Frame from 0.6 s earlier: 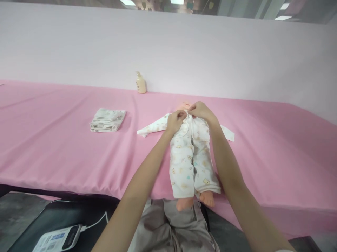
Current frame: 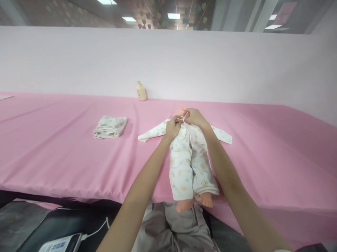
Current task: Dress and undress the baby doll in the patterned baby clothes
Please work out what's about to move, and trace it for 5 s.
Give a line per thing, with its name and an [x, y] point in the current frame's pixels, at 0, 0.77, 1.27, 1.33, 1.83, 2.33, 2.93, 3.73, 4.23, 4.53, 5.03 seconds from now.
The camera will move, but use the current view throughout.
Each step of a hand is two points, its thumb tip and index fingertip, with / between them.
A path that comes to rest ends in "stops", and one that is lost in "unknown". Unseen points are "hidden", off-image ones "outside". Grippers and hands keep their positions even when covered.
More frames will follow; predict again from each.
left hand: [181, 122]/[183, 119] [182, 120]/[182, 120] [180, 122]/[180, 119] [180, 122]/[180, 120] [181, 121]/[181, 122] [180, 123]/[180, 121] [183, 122]/[182, 118] [182, 123]/[180, 120] [181, 128]/[184, 127] [184, 131]/[185, 129] [189, 130]/[191, 130]
right hand: [188, 121]/[183, 118] [183, 123]/[181, 116] [182, 123]/[180, 118] [182, 123]/[180, 119] [185, 124]/[184, 124] [183, 123]/[182, 121] [188, 123]/[187, 124] [186, 124]/[187, 120] [187, 124]/[186, 122] [186, 140]/[188, 130] [197, 131]/[195, 130]

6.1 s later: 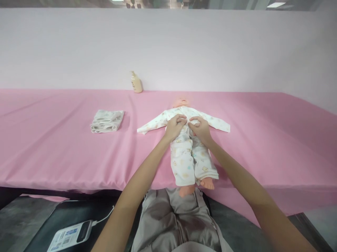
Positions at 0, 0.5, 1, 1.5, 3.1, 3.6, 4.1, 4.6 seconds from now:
left hand: [187, 120]/[187, 119] [185, 122]/[187, 118] [184, 122]/[185, 118] [185, 122]/[184, 119] [186, 125]/[182, 123] [185, 125]/[180, 123] [184, 125]/[179, 125] [184, 126]/[178, 126]

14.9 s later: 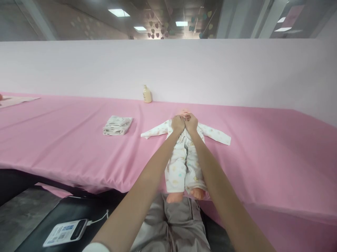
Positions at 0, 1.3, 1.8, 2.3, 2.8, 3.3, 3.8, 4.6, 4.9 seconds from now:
patterned baby shirt: [185, 130] [179, 127] [175, 126] [178, 128] [179, 127] [180, 126] [180, 126] [182, 131] [182, 131]
left hand: [181, 116]/[182, 119] [181, 124]/[182, 124] [182, 126]/[182, 126] [182, 134]/[184, 134] [183, 131]/[185, 132] [186, 135]/[187, 128] [150, 129]/[147, 123] [176, 128]/[175, 122] [176, 128]/[175, 124]
right hand: [187, 118]/[184, 116] [187, 125]/[185, 126] [187, 131]/[186, 126] [187, 134]/[187, 134] [188, 132]/[187, 133] [185, 130]/[187, 128] [226, 131]/[217, 129] [190, 131]/[195, 123] [189, 131]/[196, 124]

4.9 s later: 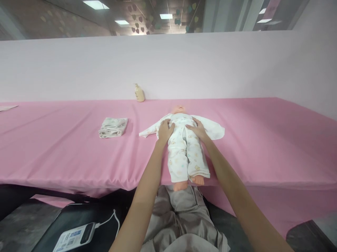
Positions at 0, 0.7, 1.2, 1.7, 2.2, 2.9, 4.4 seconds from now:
patterned baby pants: [186, 150] [187, 152] [188, 160] [186, 160] [188, 167] [192, 170] outside
left hand: [173, 124]/[171, 120] [179, 127]/[174, 131] [180, 146]/[174, 145] [184, 159]/[176, 141] [189, 193]/[180, 153] [190, 190]/[182, 168] outside/[165, 242]
right hand: [186, 126]/[191, 118] [187, 125]/[194, 130] [192, 141]/[191, 137] [191, 146]/[194, 145] [196, 161]/[195, 150] [201, 191]/[200, 149] outside/[213, 250]

